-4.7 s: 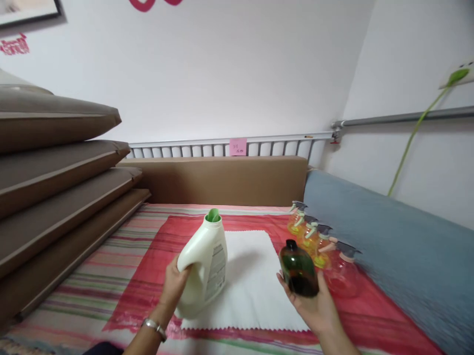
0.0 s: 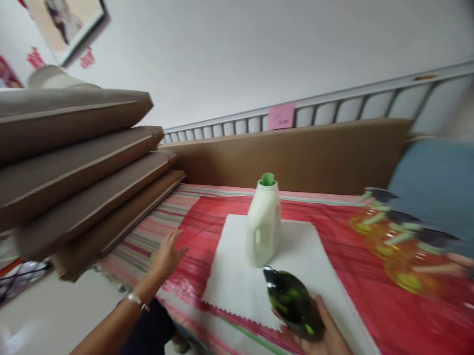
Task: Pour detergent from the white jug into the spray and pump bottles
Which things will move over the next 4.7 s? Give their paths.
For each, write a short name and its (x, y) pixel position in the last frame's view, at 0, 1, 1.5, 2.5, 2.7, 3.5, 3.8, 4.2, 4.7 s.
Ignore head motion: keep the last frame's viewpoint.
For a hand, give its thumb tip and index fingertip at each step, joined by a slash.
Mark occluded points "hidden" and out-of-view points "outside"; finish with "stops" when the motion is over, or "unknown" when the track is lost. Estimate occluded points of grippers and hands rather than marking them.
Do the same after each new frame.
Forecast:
dark green bottle: (295, 305) (306, 305) (300, 301) (299, 301) (297, 301) (293, 311) (291, 304) (291, 303) (290, 310)
black pump head with tube: (270, 274) (272, 267) (264, 257) (264, 255) (262, 255) (262, 260) (257, 256) stops
left hand: (189, 247)/(187, 233) (288, 283)/(278, 264) (276, 270)/(274, 251) (275, 268)/(272, 250) (276, 268)/(271, 249) (275, 275)/(278, 263) (265, 268)/(269, 260) (263, 264)/(266, 257) (267, 270)/(270, 262)
right hand: (315, 295)/(293, 295) (329, 299)/(299, 286) (323, 315)/(308, 287) (321, 314)/(306, 288) (319, 314)/(304, 287) (311, 303)/(274, 309) (320, 315)/(285, 305) (321, 315)/(285, 298) (316, 305)/(277, 310)

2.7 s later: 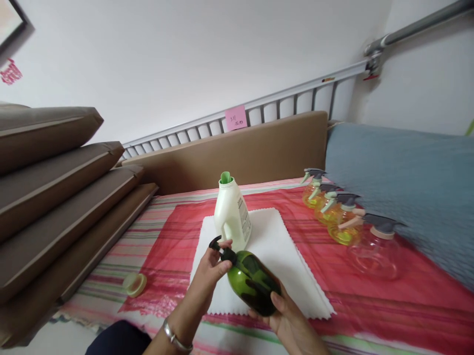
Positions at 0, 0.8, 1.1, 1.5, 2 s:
dark green bottle: (253, 283) (251, 293) (249, 287) (249, 287) (250, 294)
left hand: (230, 259)/(230, 243) (231, 265)/(236, 254) (224, 262)/(229, 253) (222, 259)/(226, 251) (225, 263)/(229, 255)
right hand: (271, 288)/(263, 268) (268, 280)/(240, 297) (272, 288)/(247, 290) (274, 288)/(248, 284) (272, 280)/(242, 297)

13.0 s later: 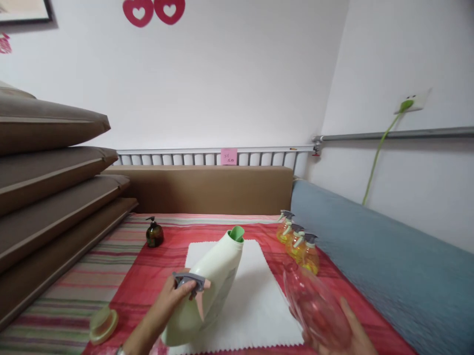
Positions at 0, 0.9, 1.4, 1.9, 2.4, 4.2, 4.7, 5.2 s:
white detergent jug: (207, 287) (212, 293) (216, 295) (217, 294) (210, 297) (211, 247) stops
clear pink bottle: hidden (295, 256) (295, 247) (283, 238) (250, 246) hidden hidden outside
gray and pink spray head: (192, 284) (203, 283) (205, 285) (205, 285) (202, 287) (198, 257) (155, 258) (142, 273)
left hand: (199, 279)/(203, 284) (208, 285)/(209, 290) (212, 287)/(213, 291) (212, 287)/(215, 291) (207, 289)/(209, 292) (205, 258)/(208, 256) (149, 258)/(155, 249) (137, 273)/(144, 256)

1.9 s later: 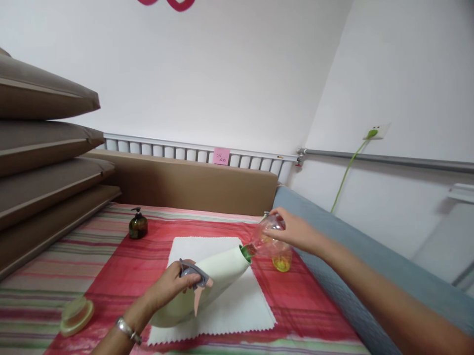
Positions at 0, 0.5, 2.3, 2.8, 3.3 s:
white detergent jug: (206, 282) (199, 285) (200, 241) stops
clear pink bottle: (269, 234) (241, 239) hidden hidden (202, 348)
gray and pink spray head: (194, 274) (191, 276) (186, 250) (146, 247) (134, 260)
left hand: (201, 276)/(202, 280) (196, 277)/(197, 281) (193, 250)/(196, 249) (140, 246)/(146, 238) (129, 259)/(136, 244)
right hand: (266, 230)/(269, 218) (245, 247)/(240, 232) unknown

